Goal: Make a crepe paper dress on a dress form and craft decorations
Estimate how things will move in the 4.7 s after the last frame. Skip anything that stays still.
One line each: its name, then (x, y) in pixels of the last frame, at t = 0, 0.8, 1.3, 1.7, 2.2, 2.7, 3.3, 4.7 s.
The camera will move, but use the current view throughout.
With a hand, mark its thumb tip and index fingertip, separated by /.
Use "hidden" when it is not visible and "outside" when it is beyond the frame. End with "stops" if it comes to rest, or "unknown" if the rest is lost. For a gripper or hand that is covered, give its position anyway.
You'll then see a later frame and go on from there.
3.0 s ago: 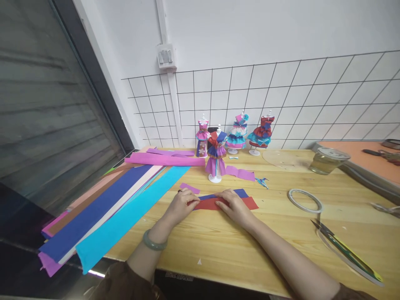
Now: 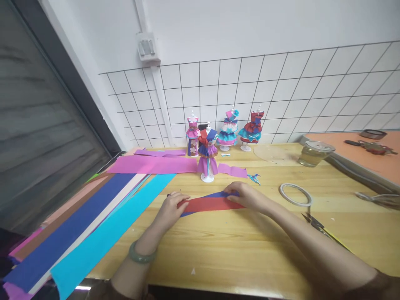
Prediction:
red crepe paper strip: (214, 204) (206, 204) (205, 205) (206, 204) (206, 203) (208, 203) (206, 200) (205, 197)
short dark blue crepe paper strip: (216, 195) (211, 194) (207, 197) (208, 196) (208, 195) (208, 195) (207, 193) (205, 189)
left hand: (188, 202)/(191, 198) (186, 205)/(186, 192) (184, 207)/(183, 196) (184, 206)/(183, 195) (184, 206)/(183, 196) (184, 207)/(183, 206) (182, 204)/(183, 201) (186, 206)/(187, 205)
right hand: (229, 197)/(223, 193) (233, 195)/(231, 194) (235, 193)/(231, 184) (236, 193)/(233, 183) (237, 191)/(234, 181) (237, 192)/(232, 184) (235, 190)/(233, 190) (237, 180)/(236, 172)

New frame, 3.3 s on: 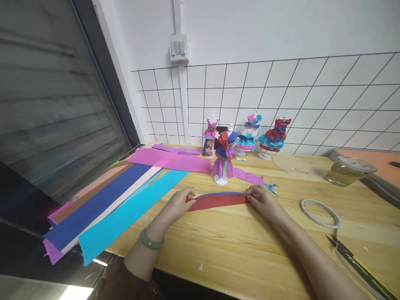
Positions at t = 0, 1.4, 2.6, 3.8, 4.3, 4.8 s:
red crepe paper strip: (219, 201) (218, 198) (217, 188) (200, 198) (207, 207) (210, 210)
short dark blue crepe paper strip: (219, 194) (218, 190) (217, 182) (204, 192) (209, 197) (210, 199)
left hand: (194, 201)/(196, 198) (198, 203)/(198, 203) (186, 185)/(182, 177) (191, 186)/(194, 181) stops
right hand: (249, 196)/(247, 196) (253, 186)/(252, 178) (253, 188)/(253, 180) (219, 210)/(219, 196) (218, 212)/(217, 210) (217, 210)/(216, 214)

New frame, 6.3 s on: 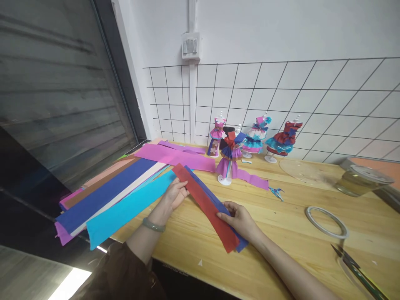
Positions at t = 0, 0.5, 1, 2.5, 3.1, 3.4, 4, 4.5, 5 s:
red crepe paper strip: (206, 205) (205, 207) (209, 217) (215, 237) (215, 245) (211, 239) (202, 218) (199, 212) (200, 213)
short dark blue crepe paper strip: (212, 198) (212, 202) (221, 217) (234, 228) (226, 232) (219, 223) (207, 205) (203, 200) (204, 203)
left hand: (189, 182)/(190, 173) (194, 184)/(196, 177) (202, 189)/(203, 182) (207, 199)/(212, 194) (205, 190)/(214, 193) (203, 189)/(207, 187) (191, 180)/(192, 179) (189, 178)/(186, 173) (195, 183)/(192, 177)
right hand: (217, 213)/(217, 211) (217, 212)/(216, 213) (217, 205)/(212, 205) (228, 197)/(224, 189) (219, 205)/(216, 193) (215, 212)/(215, 195) (215, 216)/(214, 201) (215, 217)/(213, 203) (213, 219)/(212, 205)

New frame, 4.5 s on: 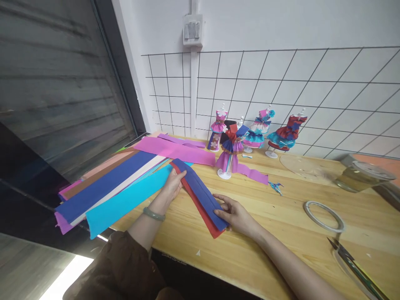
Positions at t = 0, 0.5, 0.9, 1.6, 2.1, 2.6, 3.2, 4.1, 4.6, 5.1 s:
red crepe paper strip: (198, 205) (198, 206) (193, 199) (197, 205) (198, 205) (192, 196) (192, 198) (195, 200) stops
left hand: (189, 171)/(186, 166) (194, 177)/(192, 170) (193, 176)/(190, 169) (188, 173)/(184, 166) (187, 175)/(181, 164) (178, 168)/(178, 167) (181, 167)/(182, 167) (184, 168)/(187, 164) stops
right hand: (213, 210)/(212, 197) (212, 212)/(210, 198) (213, 209)/(212, 198) (216, 206)/(215, 196) (220, 203)/(218, 195) (225, 201)/(222, 194) (223, 201)/(222, 193) (209, 219)/(202, 214) (216, 215)/(203, 214) (212, 222)/(204, 217)

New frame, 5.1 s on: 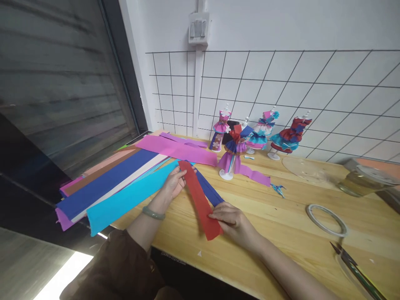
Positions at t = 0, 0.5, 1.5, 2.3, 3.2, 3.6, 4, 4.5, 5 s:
red crepe paper strip: (199, 201) (202, 194) (202, 197) (205, 192) (204, 183) (203, 183) (202, 185) (202, 188) (203, 189)
left hand: (188, 170)/(190, 165) (201, 181)/(203, 177) (201, 180)/(206, 178) (200, 175)/(206, 180) (215, 193)/(218, 194) (215, 193)/(219, 195) (215, 193)/(219, 197) (217, 203)/(219, 199) (218, 206)/(220, 202)
right hand: (214, 223)/(206, 217) (216, 219)/(208, 217) (211, 228)/(206, 229) (215, 213)/(213, 214) (218, 203)/(218, 206) (218, 202)/(220, 208) (218, 202)/(221, 206) (218, 202)/(220, 205) (219, 202)/(220, 193)

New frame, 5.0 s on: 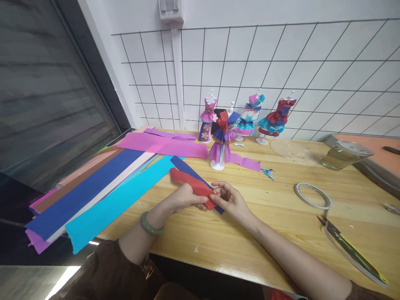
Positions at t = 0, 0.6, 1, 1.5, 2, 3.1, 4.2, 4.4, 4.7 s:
left hand: (210, 200)/(213, 195) (210, 198)/(213, 196) (210, 196)/(212, 197) (209, 200)/(211, 195) (207, 194)/(207, 190) stops

